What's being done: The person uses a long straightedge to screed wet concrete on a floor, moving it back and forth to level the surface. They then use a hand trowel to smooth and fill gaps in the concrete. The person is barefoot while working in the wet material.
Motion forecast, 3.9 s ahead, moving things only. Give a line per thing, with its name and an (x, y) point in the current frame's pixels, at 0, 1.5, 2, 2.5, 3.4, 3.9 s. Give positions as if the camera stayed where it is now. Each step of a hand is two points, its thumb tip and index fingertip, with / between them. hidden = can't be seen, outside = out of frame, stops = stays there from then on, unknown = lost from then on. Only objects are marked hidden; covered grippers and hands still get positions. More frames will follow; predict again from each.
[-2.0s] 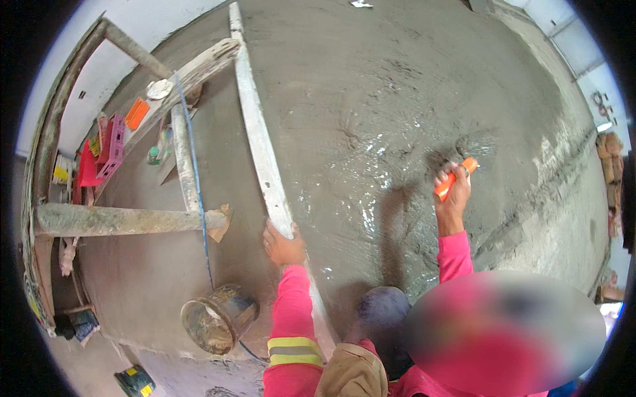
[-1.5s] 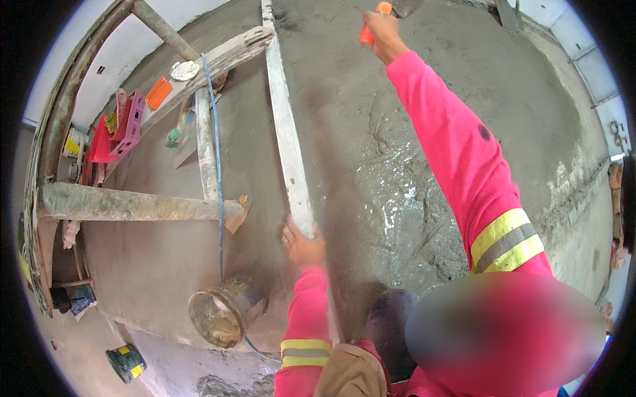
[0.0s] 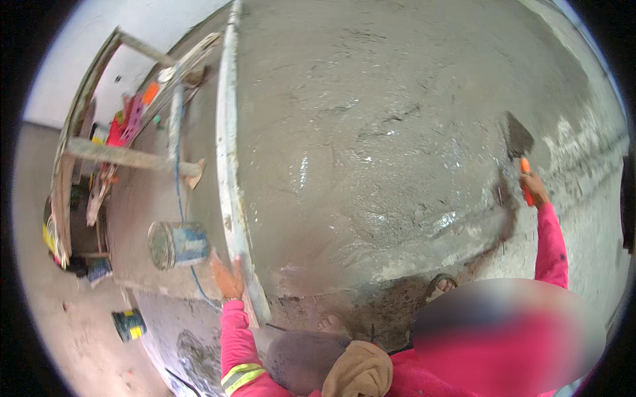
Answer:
long aluminum straightedge: (229, 174) (228, 197) (225, 203) (216, 200) (211, 198) (209, 198)
orange-handled trowel: (522, 157) (488, 191) stops
left hand: (237, 261)/(211, 256) (278, 313)/(256, 292) (276, 314)/(254, 290) (266, 307)/(248, 285) (260, 300)/(240, 277) (258, 298)/(238, 276)
right hand: (520, 180)/(522, 186) (233, 201)/(240, 165) (233, 198)/(239, 162) (226, 193)/(235, 160) (220, 187)/(229, 153) (219, 188)/(226, 154)

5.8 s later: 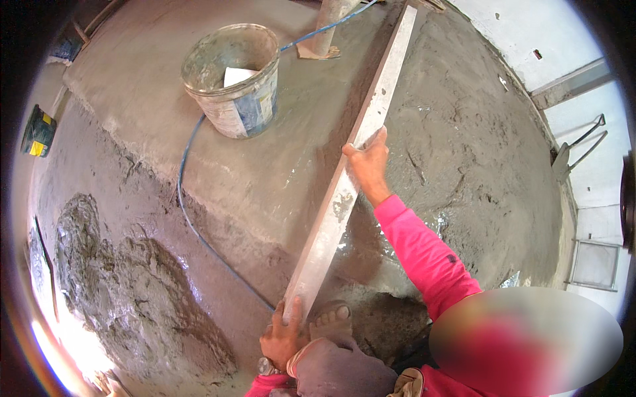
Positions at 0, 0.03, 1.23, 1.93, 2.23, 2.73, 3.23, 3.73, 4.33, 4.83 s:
long aluminum straightedge: (358, 149) (358, 149) (320, 115) (321, 97) (322, 96) (316, 92) (324, 100) (340, 96) (348, 106) (361, 106)
left hand: (305, 327)/(297, 299) (304, 328)/(296, 299) (243, 295)/(233, 259) (244, 258)/(240, 217) (242, 265)/(239, 227) (246, 229)/(227, 192) (252, 258)/(231, 228) (265, 243)/(247, 208) (276, 237)/(260, 201) (287, 241)/(272, 207)
right hand: (348, 146)/(374, 128) (347, 146)/(373, 129) (292, 120)/(336, 95) (272, 144)/(276, 120) (271, 150)/(275, 125) (291, 109)/(287, 98) (294, 127)/(291, 121) (314, 117)/(311, 111) (333, 114)/(331, 109) (340, 119)/(336, 113)

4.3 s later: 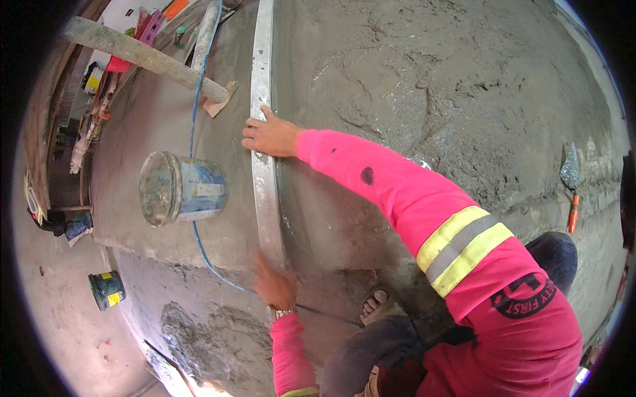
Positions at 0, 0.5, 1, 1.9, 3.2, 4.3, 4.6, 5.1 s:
long aluminum straightedge: (261, 129) (269, 120) (286, 125) (289, 109) (276, 133) stops
orange-handled trowel: (572, 187) (572, 187) (572, 187) (572, 187) (399, 277) (412, 227) (475, 184) (481, 215)
left hand: (286, 265)/(254, 249) (295, 263)/(264, 249) (314, 270)/(280, 256) (318, 251)/(282, 238) (298, 255)/(266, 243) stops
right hand: (256, 146)/(253, 142) (265, 144)/(259, 142) (283, 148)/(277, 144) (334, 120)/(309, 109) (412, 259)/(419, 266) (432, 206)/(435, 218) (495, 177)/(495, 192) (503, 206)/(502, 214)

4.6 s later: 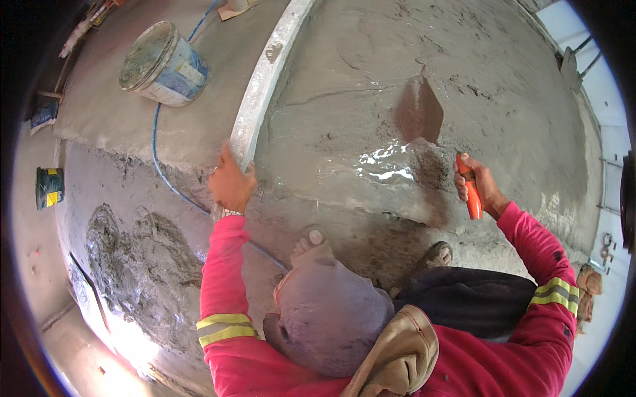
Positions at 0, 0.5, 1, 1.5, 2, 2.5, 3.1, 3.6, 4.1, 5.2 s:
orange-handled trowel: (445, 147) (446, 181) (471, 155) (463, 162) (454, 159) (349, 169) (406, 104) (365, 84) (418, 81) (505, 126)
right hand: (463, 156)/(459, 170) (463, 188)/(460, 196) (488, 179)/(484, 162) (482, 182)/(476, 170) (476, 179)/(468, 167) (344, 172)/(344, 185) (397, 107)/(390, 117) (359, 84)/(356, 94) (400, 88)/(397, 99) (494, 134)/(488, 140)

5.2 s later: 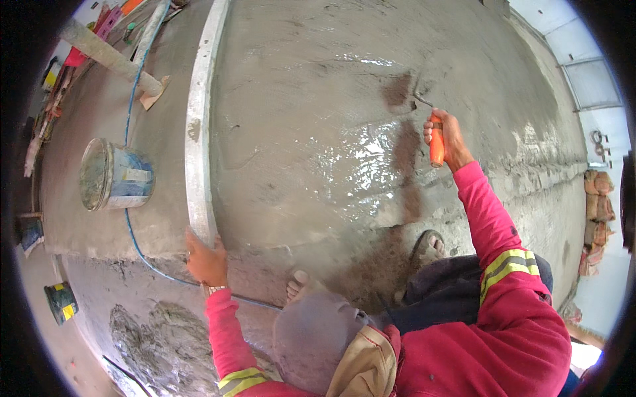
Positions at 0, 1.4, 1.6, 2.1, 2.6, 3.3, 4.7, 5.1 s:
orange-handled trowel: (427, 105) (371, 21) (272, 34) (302, 26) (402, 48) (425, 75) (235, 18) (271, 4)
right hand: (432, 107)/(429, 117) (378, 41)/(379, 47) (290, 53)/(296, 60) (314, 38)/(318, 44) (410, 61)/(412, 68) (428, 90)/(430, 99) (248, 34)/(251, 40) (283, 16)/(285, 19)

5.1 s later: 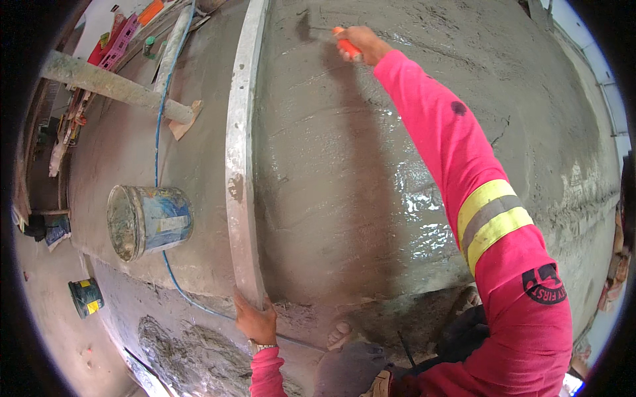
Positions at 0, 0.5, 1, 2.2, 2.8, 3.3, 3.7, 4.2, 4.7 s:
long aluminum straightedge: (237, 149) (235, 143) (241, 138) (234, 129) (231, 131) (237, 137) (239, 139) (238, 155) (247, 148)
orange-handled trowel: (328, 31) (437, 41) (498, 70) (508, 128) (533, 152) (550, 180) (547, 219) stops
left hand: (264, 298)/(231, 286) (260, 296)/(228, 284) (262, 292)/(230, 280) (256, 285)/(224, 274) (253, 287)/(222, 275) (256, 285)/(224, 273) (260, 287)/(228, 277) (265, 292)/(232, 280) (269, 293)/(237, 279)
right hand: (335, 35)/(336, 37) (443, 48)/(444, 53) (493, 73)/(490, 74) (508, 141)/(502, 132) (535, 173)/(532, 166) (531, 183)/(541, 167) (297, 194)/(275, 172) (234, 182)/(230, 177) (239, 180)/(234, 176)

